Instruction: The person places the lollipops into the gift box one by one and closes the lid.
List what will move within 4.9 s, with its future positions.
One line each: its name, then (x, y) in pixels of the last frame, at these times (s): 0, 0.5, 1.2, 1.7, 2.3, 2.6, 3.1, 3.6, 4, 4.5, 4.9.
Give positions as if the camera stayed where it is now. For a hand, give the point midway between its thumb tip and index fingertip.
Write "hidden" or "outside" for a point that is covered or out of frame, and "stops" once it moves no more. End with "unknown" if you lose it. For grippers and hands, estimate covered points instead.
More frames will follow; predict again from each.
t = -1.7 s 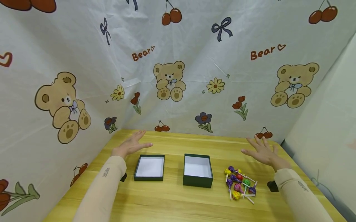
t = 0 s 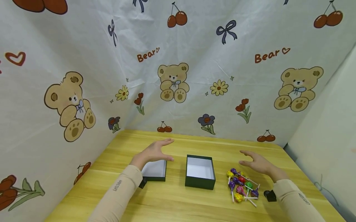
yellow and red lollipop: (241, 173) (241, 173) (241, 173) (241, 173) (241, 173) (241, 173) (241, 172) (241, 172) (241, 171) (240, 168) (238, 165)
right hand: (242, 158) (243, 161) (244, 165) (244, 168) (244, 172) (244, 173) (244, 174) (245, 173) (245, 172) (244, 169) (241, 166)

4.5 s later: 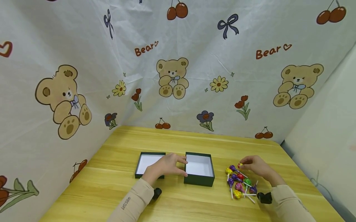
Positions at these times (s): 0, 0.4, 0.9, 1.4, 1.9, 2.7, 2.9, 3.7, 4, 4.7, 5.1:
yellow and red lollipop: (240, 165) (238, 162) (234, 160) (230, 159) (222, 158) (213, 157) (210, 157) (200, 160) (197, 162) (192, 167) (190, 170)
right hand: (243, 167) (240, 164) (236, 161) (233, 161) (224, 158) (215, 158) (213, 158) (203, 161) (200, 163) (195, 169) (194, 171)

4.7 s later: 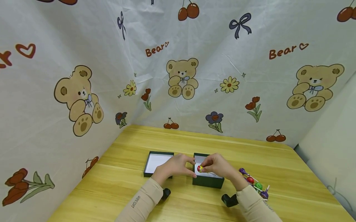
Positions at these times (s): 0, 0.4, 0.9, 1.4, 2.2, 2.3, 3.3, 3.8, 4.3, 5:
right hand: (204, 170) (202, 173) (201, 176) (201, 176) (201, 177) (201, 177) (205, 166) (216, 159) (230, 157) (242, 159)

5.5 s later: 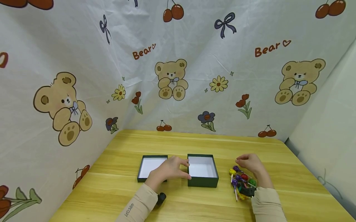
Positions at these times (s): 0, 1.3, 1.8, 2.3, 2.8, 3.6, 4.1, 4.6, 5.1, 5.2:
purple lollipop: (236, 168) (236, 168) (236, 167) (234, 165) (232, 162) (229, 158) (228, 157) (224, 156) (219, 156) (218, 156)
right hand: (240, 161) (238, 169) (238, 168) (236, 166) (234, 161) (233, 159) (230, 157) (226, 156) (220, 158) (220, 158)

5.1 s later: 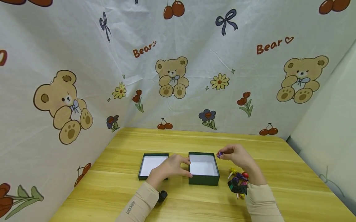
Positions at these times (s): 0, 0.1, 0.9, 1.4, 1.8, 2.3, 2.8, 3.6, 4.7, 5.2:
purple lollipop: (220, 155) (219, 155) (211, 155) (205, 157) (201, 159) (196, 163) (194, 166) (193, 170) stops
right hand: (222, 156) (221, 156) (213, 157) (207, 159) (203, 161) (198, 165) (196, 168) (195, 171) stops

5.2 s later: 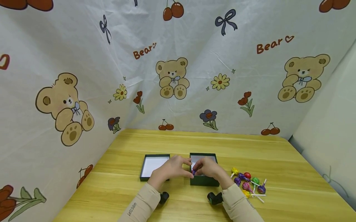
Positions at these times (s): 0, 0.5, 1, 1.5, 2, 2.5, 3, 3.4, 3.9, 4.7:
yellow lollipop: (235, 171) (235, 171) (235, 171) (235, 171) (235, 171) (235, 171) (235, 171) (235, 170) (234, 168) (233, 162)
right hand: (197, 174) (197, 170) (202, 160) (218, 154) (233, 158) (238, 163) (239, 168) (238, 170) (237, 169) (237, 162)

